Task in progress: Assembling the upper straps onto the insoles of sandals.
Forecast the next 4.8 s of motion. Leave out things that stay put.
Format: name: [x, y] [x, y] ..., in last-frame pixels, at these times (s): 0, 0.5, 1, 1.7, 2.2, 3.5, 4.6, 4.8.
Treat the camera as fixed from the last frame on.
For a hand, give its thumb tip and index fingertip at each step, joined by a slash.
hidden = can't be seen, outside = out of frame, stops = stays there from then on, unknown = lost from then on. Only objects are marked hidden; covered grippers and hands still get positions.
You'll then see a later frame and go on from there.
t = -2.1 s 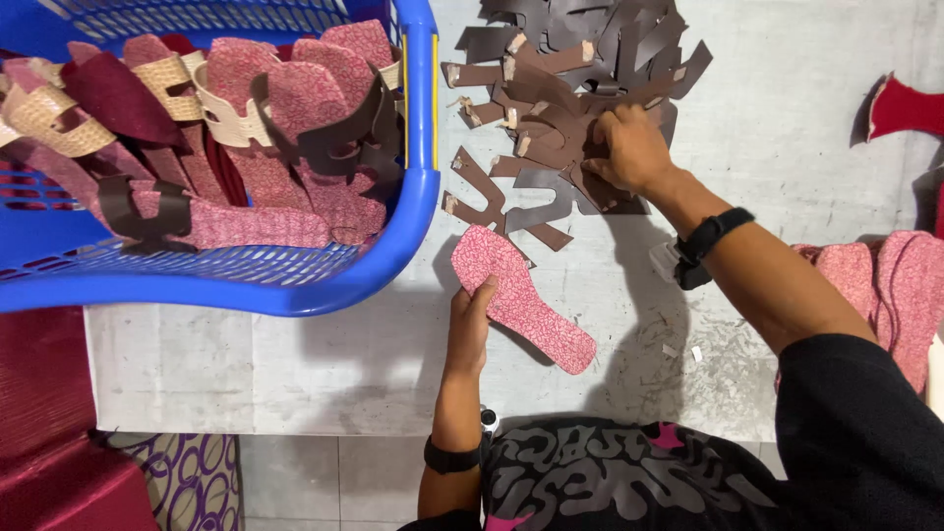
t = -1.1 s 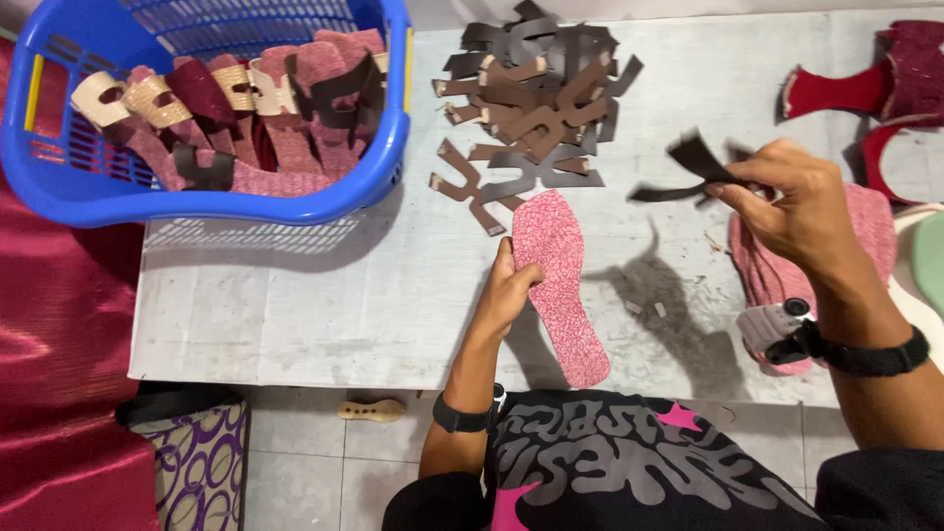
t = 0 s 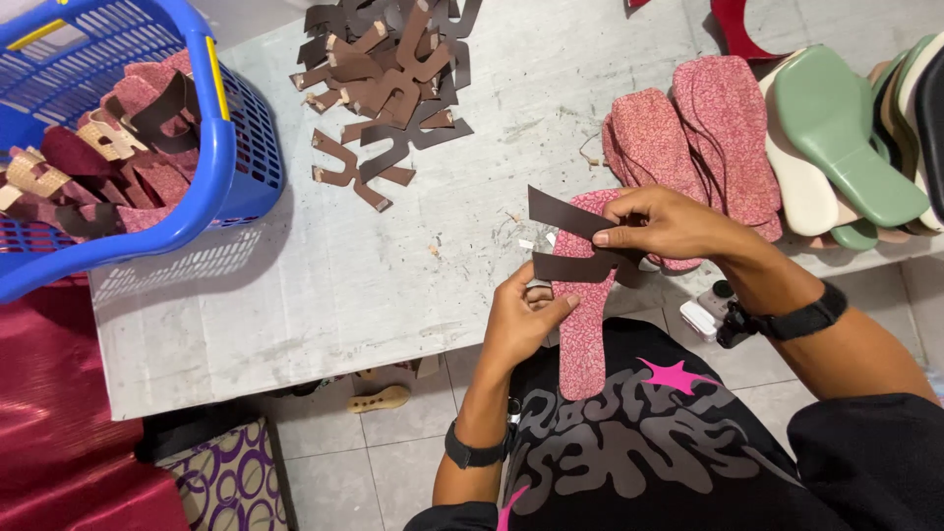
pink patterned insole: [584, 295] [583, 297] [591, 301] [575, 314] [566, 316] [540, 277] [544, 332] [545, 330]
dark brown H-shaped strap: [593, 243] [592, 250] [605, 259] [587, 272] [579, 275] [553, 278] [555, 289] [558, 284]
left hand: [574, 296]/[562, 259] [567, 269]/[529, 213] [577, 271]/[548, 217] [555, 262]/[544, 233] [548, 254]/[549, 245] [525, 266]/[520, 256] [534, 274]/[538, 270] [542, 268]/[546, 262]
right hand: [599, 245]/[615, 246] [595, 257]/[609, 253] [600, 261]/[621, 252] [582, 275]/[608, 257] [564, 276]/[606, 256] [592, 237]/[574, 216] [566, 263]/[565, 264] [568, 259]/[570, 261]

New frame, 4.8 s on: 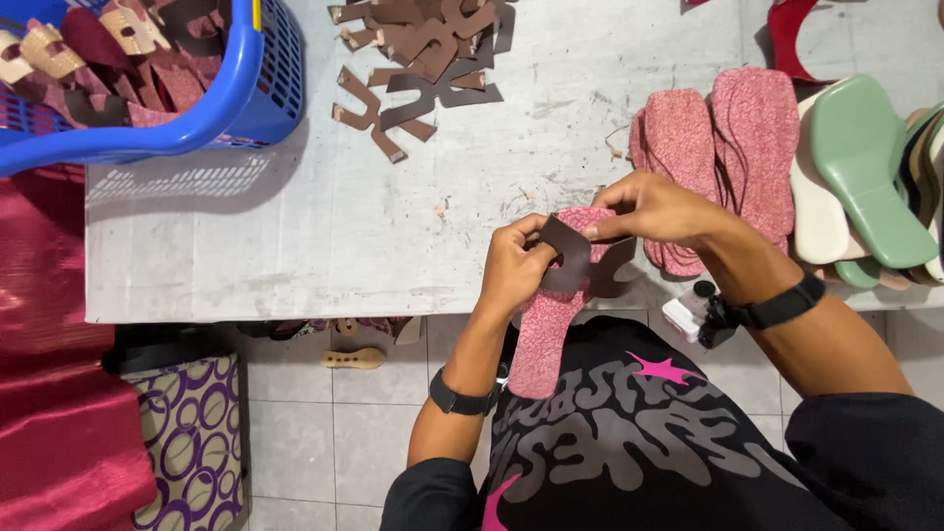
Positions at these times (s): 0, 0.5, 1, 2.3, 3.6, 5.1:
pink patterned insole: [555, 302] [557, 291] [547, 228] [455, 212] [381, 232] [412, 212]
dark brown H-shaped strap: [577, 260] [598, 245] [579, 204] [471, 181] [405, 212] [416, 193]
left hand: [564, 241]/[569, 235] [575, 221]/[585, 215] [522, 221]/[519, 172] [425, 184]/[424, 166] [373, 209]/[376, 201] [385, 130]/[407, 173]
right hand: [591, 236]/[592, 238] [606, 225]/[600, 224] [608, 184]/[596, 180] [489, 160]/[488, 160] [424, 207]/[428, 201] [427, 170]/[424, 167]

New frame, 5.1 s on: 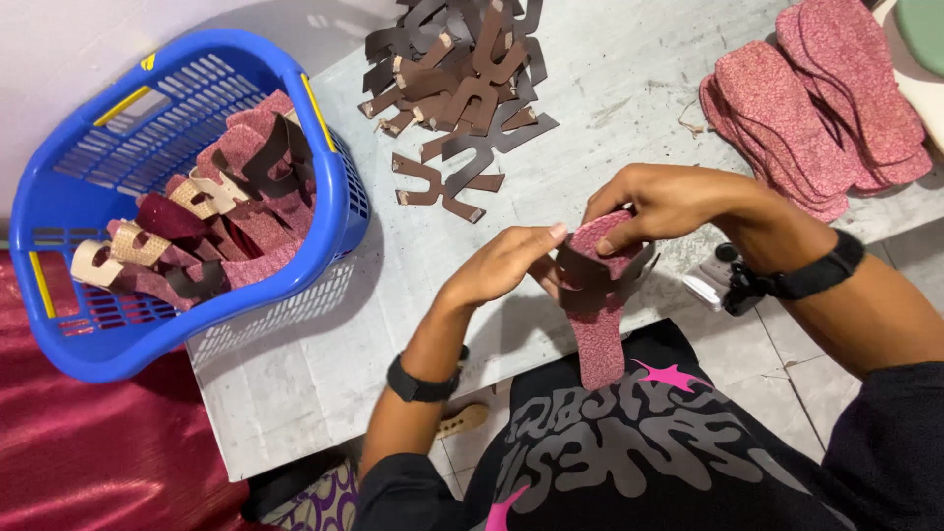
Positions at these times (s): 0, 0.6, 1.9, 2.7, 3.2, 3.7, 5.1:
pink patterned insole: [596, 299] [633, 298] [552, 282] [577, 280] [613, 305] [640, 327] [830, 298]
dark brown H-shaped strap: [596, 279] [630, 286] [513, 247] [532, 255] [568, 283] [593, 304] [772, 280]
left hand: [553, 226]/[571, 259] [608, 243]/[597, 266] [496, 224]/[502, 235] [511, 234]/[526, 234] [545, 262]/[561, 255] [578, 282]/[590, 279] [737, 261]/[738, 256]
right hand: [604, 253]/[590, 248] [626, 259]/[615, 232] [587, 253]/[583, 218] [561, 247]/[557, 230] [596, 266]/[588, 266] [622, 288]/[625, 300] [827, 275]/[820, 223]

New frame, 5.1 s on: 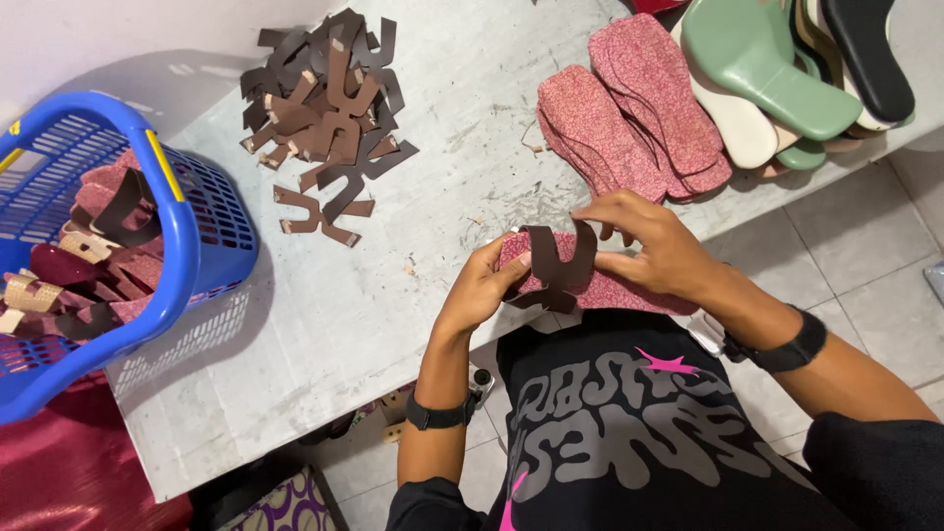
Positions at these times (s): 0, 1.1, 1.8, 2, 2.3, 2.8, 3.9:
pink patterned insole: [602, 280] [487, 273] [405, 317] [396, 320] [386, 315] [364, 308] [368, 321]
dark brown H-shaped strap: [556, 270] [459, 270] [371, 308] [365, 312] [357, 306] [337, 302] [347, 304]
left hand: [530, 256]/[541, 249] [425, 266]/[434, 254] [353, 295]/[365, 285] [342, 301]/[356, 289] [334, 295]/[349, 286] [307, 295]/[320, 289] [320, 297]/[338, 282]
right hand: [587, 262]/[574, 217] [478, 240]/[467, 241] [382, 301]/[378, 297] [383, 304]/[386, 304] [368, 291]/[366, 282] [378, 293]/[362, 273] [372, 285]/[376, 266]

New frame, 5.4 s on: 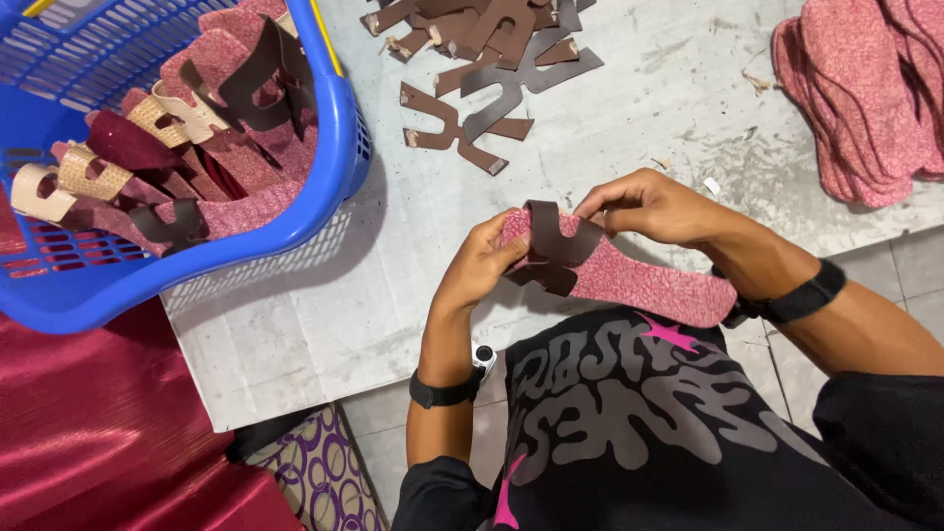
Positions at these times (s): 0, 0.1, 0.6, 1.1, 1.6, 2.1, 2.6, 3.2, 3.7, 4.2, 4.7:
pink patterned insole: [617, 274] [614, 271] [635, 260] [647, 276] [681, 248] [695, 234] [562, 242] [309, 193] [146, 186] [137, 186] [190, 194]
dark brown H-shaped strap: [555, 249] [550, 245] [580, 241] [602, 254] [647, 228] [657, 223] [519, 235] [243, 211] [46, 213] [29, 203] [113, 209]
left hand: [532, 236]/[543, 222] [530, 233]/[541, 218] [558, 228]/[567, 217] [577, 242]/[586, 232] [619, 228]/[623, 212] [624, 219]/[629, 217] [469, 228]/[480, 218] [199, 217]/[207, 195] [44, 213]/[41, 187] [12, 203]/[5, 176] [70, 213]/[76, 199]
right hand: [603, 228]/[577, 223] [616, 237]/[578, 219] [610, 242]/[604, 233] [625, 247]/[618, 251] [677, 233]/[660, 226] [676, 214]/[670, 220] [541, 222]/[529, 220] [269, 188]/[239, 176] [36, 174]/[3, 144] [13, 169]/[30, 168] [125, 182]/[125, 175]

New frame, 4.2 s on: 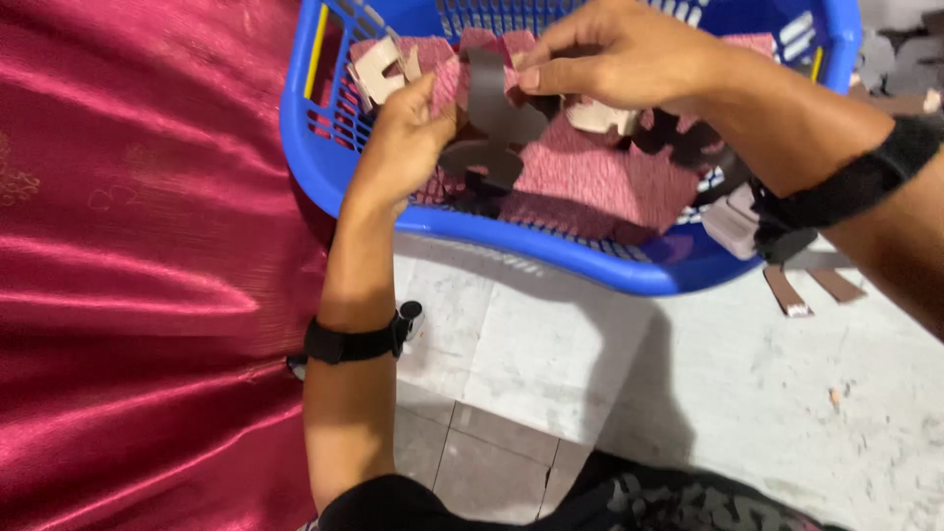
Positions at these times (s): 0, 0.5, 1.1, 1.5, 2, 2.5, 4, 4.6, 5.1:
pink patterned insole: [565, 159] [558, 177] [555, 201] [553, 200] [553, 202] [561, 207] [577, 223] stops
dark brown H-shaped strap: [496, 122] [499, 151] [506, 171] [499, 175] [496, 175] [513, 176] [514, 179] [514, 179] hidden
left hand: [469, 105]/[482, 74] [472, 134]/[483, 121] [483, 172]/[499, 151] [479, 183]/[493, 173] [476, 170]/[478, 167] [487, 165]/[476, 158] [590, 332]/[595, 329] outside outside
right hand: [529, 88]/[521, 87] [522, 130]/[521, 119] [532, 150]/[520, 144] [526, 164]/[509, 154] [524, 165]/[513, 162] [532, 164]/[521, 158] outside outside outside

